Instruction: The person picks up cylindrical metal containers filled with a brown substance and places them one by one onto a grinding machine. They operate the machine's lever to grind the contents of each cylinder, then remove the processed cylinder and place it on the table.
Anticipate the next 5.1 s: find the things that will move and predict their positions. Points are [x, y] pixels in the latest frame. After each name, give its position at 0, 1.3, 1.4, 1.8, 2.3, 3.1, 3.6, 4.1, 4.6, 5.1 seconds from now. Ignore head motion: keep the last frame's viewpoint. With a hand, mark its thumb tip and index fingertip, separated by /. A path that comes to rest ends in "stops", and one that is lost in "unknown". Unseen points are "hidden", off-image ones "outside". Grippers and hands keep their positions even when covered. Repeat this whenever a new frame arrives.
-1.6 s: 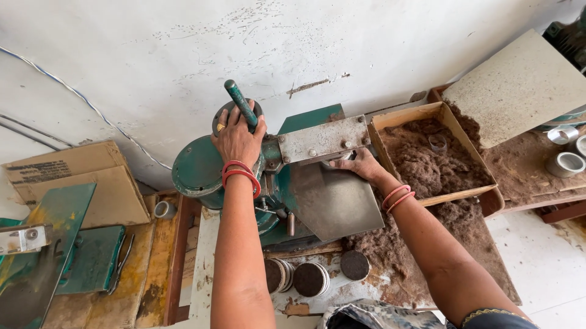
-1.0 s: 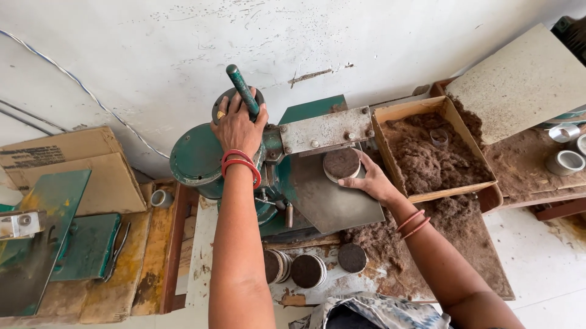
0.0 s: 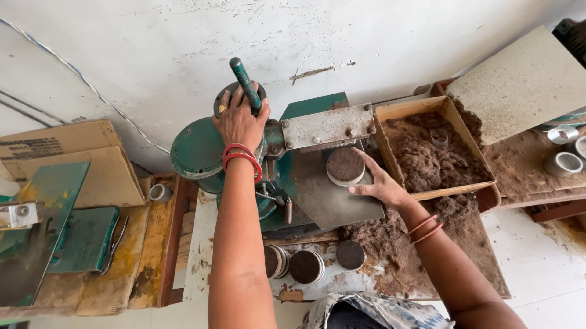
metal cylinder filled with brown fibre: [345, 166] [344, 162] [341, 158] [340, 148] [347, 166] [340, 152] [345, 161] [342, 147] [348, 166] [340, 152]
right hand: [348, 191]/[352, 152] [340, 180]/[351, 147] [340, 173]/[353, 143] [336, 153]/[344, 142] [347, 189]/[353, 150] [339, 162]/[352, 141] [342, 180]/[354, 146] [336, 150]/[341, 136] [353, 191]/[358, 151] [339, 158]/[351, 137]

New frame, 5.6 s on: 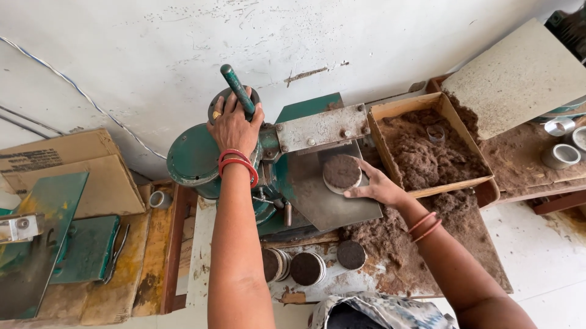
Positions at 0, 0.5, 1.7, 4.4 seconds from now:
metal cylinder filled with brown fibre: [342, 174] [336, 158] [335, 155] [309, 260]
right hand: [346, 192]/[351, 155] [335, 172]/[347, 145] [333, 165]/[340, 143] [357, 261]/[350, 236]

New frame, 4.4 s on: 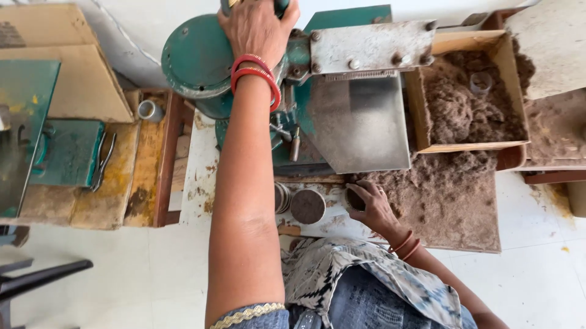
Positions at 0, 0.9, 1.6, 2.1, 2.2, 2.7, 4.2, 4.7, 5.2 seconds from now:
metal cylinder filled with dark brown fibre: [357, 197] [379, 126] [380, 130] [382, 126] [378, 122] [366, 95] [362, 89] [367, 101] [363, 94]
right hand: [352, 211]/[351, 186] [354, 149]/[362, 110] [358, 147]/[359, 116] [368, 153]/[395, 100] [365, 147]/[385, 101] [358, 117]/[384, 78] [358, 102]/[379, 72] [363, 122]/[381, 85] [358, 114]/[381, 78]

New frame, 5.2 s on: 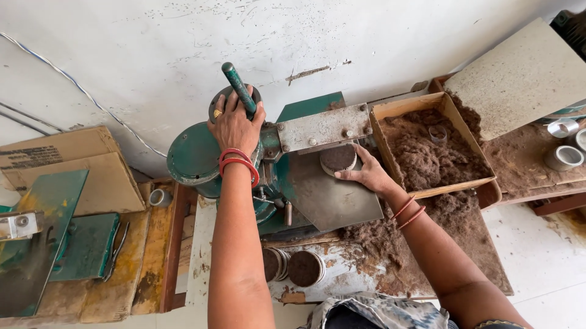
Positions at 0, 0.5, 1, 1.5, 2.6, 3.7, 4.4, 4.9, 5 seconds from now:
metal cylinder filled with dark brown fibre: [338, 159] [337, 150] [342, 167] [339, 149] [337, 150] [337, 151] [346, 163] [339, 149] [339, 145]
right hand: [337, 175]/[352, 144] [336, 156]/[350, 139] [340, 186]/[349, 150] [333, 155]/[338, 141] [335, 156]/[342, 141] [336, 160]/[341, 141] [350, 186]/[357, 146] [336, 156]/[343, 140] [335, 150]/[343, 141]

